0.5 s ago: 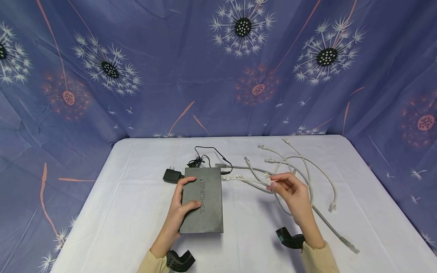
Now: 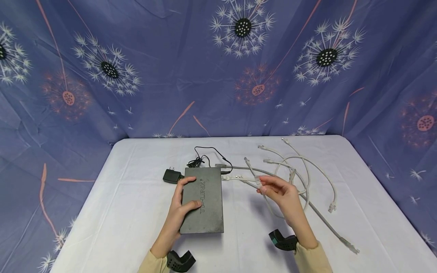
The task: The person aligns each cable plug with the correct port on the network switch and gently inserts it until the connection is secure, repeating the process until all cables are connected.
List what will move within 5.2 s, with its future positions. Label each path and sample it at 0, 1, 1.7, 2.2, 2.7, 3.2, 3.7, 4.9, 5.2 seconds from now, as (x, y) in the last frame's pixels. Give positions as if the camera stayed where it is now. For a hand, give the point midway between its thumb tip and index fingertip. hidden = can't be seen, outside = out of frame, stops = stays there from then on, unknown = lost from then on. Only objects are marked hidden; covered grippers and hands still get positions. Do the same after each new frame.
white ethernet cable: (309, 186) (308, 188) (308, 188) (313, 185) (317, 177) (317, 173) (312, 171) (309, 174) (308, 173)
right hand: (265, 185) (259, 186) (255, 187) (249, 189) (244, 188) (241, 187) (239, 188) stops

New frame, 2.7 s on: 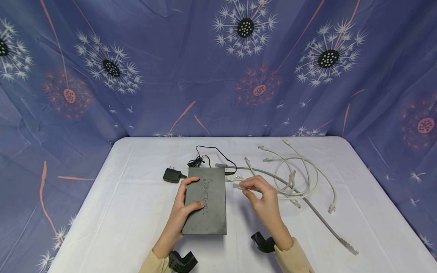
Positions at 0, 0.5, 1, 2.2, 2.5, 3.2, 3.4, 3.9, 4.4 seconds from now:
white ethernet cable: (318, 177) (318, 174) (313, 172) stops

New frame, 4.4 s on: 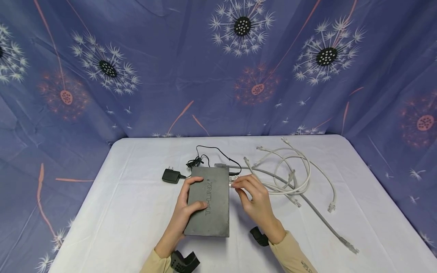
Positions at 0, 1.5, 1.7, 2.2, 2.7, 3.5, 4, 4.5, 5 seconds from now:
white ethernet cable: (310, 173) (300, 174) stops
right hand: (238, 187) (267, 183) (275, 182) (297, 181) (315, 182) (331, 191) (338, 194) (340, 199) (340, 199)

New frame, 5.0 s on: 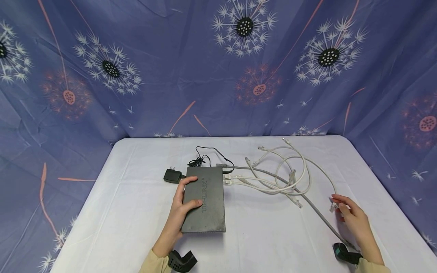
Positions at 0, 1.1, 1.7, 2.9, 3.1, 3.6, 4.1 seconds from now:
light gray ethernet cable: (301, 158) (302, 160) (302, 160) (301, 162) (300, 164) (300, 168) (301, 173)
right hand: (342, 200) (341, 199) (335, 197) (329, 191) (326, 190) (315, 187) (301, 187)

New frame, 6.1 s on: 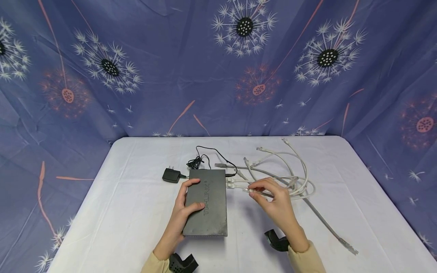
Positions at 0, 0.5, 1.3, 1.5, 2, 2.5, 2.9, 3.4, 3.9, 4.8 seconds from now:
light gray ethernet cable: (313, 186) (311, 186) (309, 186) (309, 186) (308, 188) (308, 189) (308, 189) (306, 190) (307, 191) (303, 198)
right hand: (254, 192) (245, 194) (238, 195) (237, 195) (236, 196) (236, 198) (235, 198) (233, 199) (234, 199) (250, 185)

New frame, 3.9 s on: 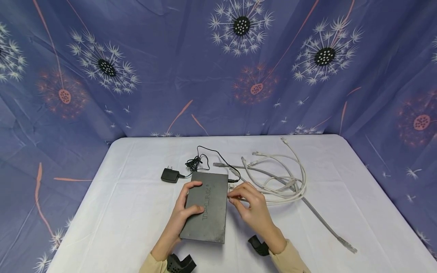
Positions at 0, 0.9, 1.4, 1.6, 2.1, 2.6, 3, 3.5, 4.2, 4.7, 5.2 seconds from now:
off-white ethernet cable: (275, 190) (275, 190) (275, 190) (275, 190) (275, 190) (275, 190) (275, 190) (262, 187) (262, 190) (266, 187) (267, 181)
right hand: (232, 199) (249, 184) (260, 174) (261, 173) (263, 171) (262, 171) (258, 174) (256, 176) (257, 176) (259, 176) (259, 172)

